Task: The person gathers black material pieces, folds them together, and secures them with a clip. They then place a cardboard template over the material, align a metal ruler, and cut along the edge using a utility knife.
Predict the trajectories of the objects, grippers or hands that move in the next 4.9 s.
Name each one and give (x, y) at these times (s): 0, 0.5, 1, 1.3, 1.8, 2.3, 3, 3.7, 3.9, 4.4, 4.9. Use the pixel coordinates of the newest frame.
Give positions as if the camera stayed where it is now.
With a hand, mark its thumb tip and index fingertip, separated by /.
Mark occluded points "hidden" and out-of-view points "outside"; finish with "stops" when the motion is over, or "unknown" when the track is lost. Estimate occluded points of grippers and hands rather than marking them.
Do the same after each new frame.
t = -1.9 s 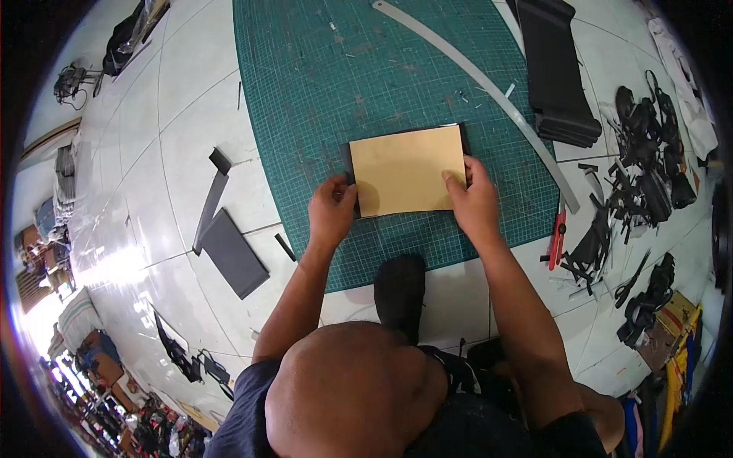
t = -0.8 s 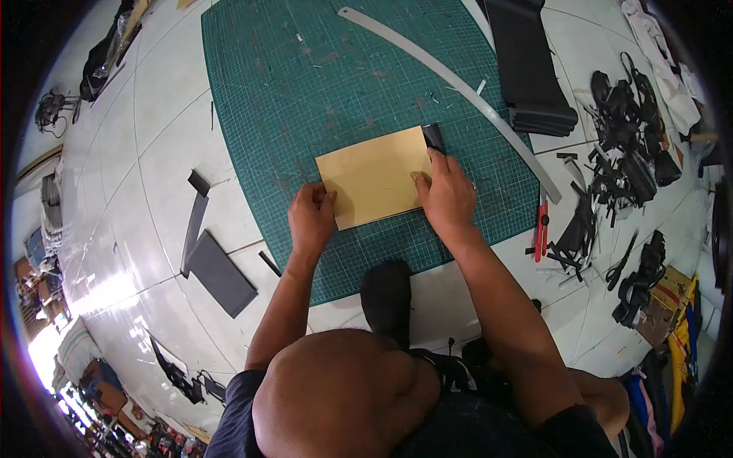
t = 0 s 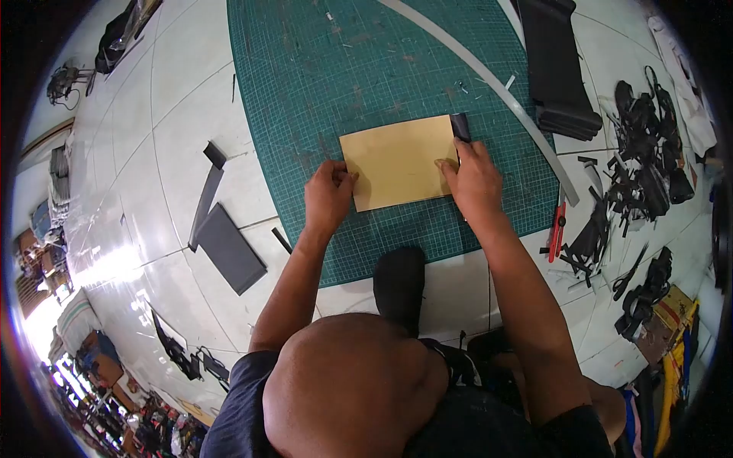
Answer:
large metal clip: hidden hidden (474, 182) (472, 182) (464, 213) (409, 208) (413, 215) stops
long metal ruler: (490, 78) (490, 78) (490, 78) (490, 78) (490, 78) (490, 78) (487, 78) (436, 136) (438, 137) (444, 139) (445, 140)
left hand: (353, 174)/(343, 167) (436, 174)/(442, 133) (431, 181)/(442, 136) (424, 182)/(441, 136) (425, 183)/(443, 136) (423, 161)/(442, 136) (436, 171)/(442, 137) (446, 172)/(437, 127) (447, 180)/(439, 124) stops
right hand: (443, 164)/(456, 141) (444, 166)/(458, 143) (484, 186)/(495, 182) (489, 172)/(491, 181) (478, 217)/(478, 220) (416, 224)/(410, 232) (551, 174)/(565, 168) (464, 256)/(466, 253) stops

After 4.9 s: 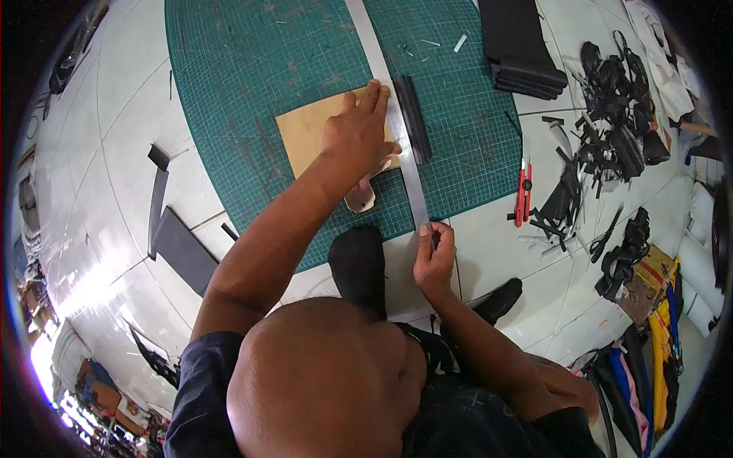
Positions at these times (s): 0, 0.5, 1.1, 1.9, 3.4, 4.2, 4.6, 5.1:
red utility knife: (523, 190) (523, 190) (523, 190) (523, 190) (445, 129) (408, 107) (427, 186) (448, 150)
right hand: (423, 229)/(429, 227) (422, 229)/(429, 227) (420, 229)/(427, 227) (420, 229)/(426, 229) (434, 161)/(449, 151) (406, 142)/(420, 129) (425, 225)/(440, 209) (430, 183)/(437, 179)

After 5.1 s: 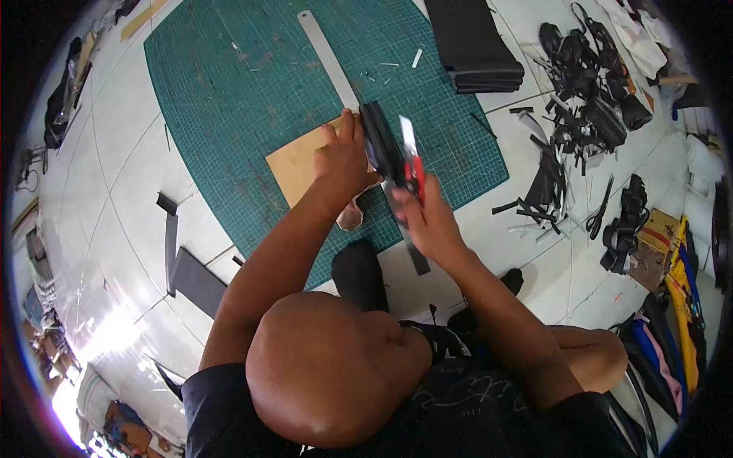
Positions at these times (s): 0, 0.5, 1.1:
red utility knife: (415, 163) (390, 137) (389, 116)
folded black material strip: (383, 142) (391, 119) (375, 112)
right hand: (403, 195)/(411, 190) (392, 161)/(404, 145) (376, 136)/(384, 129)

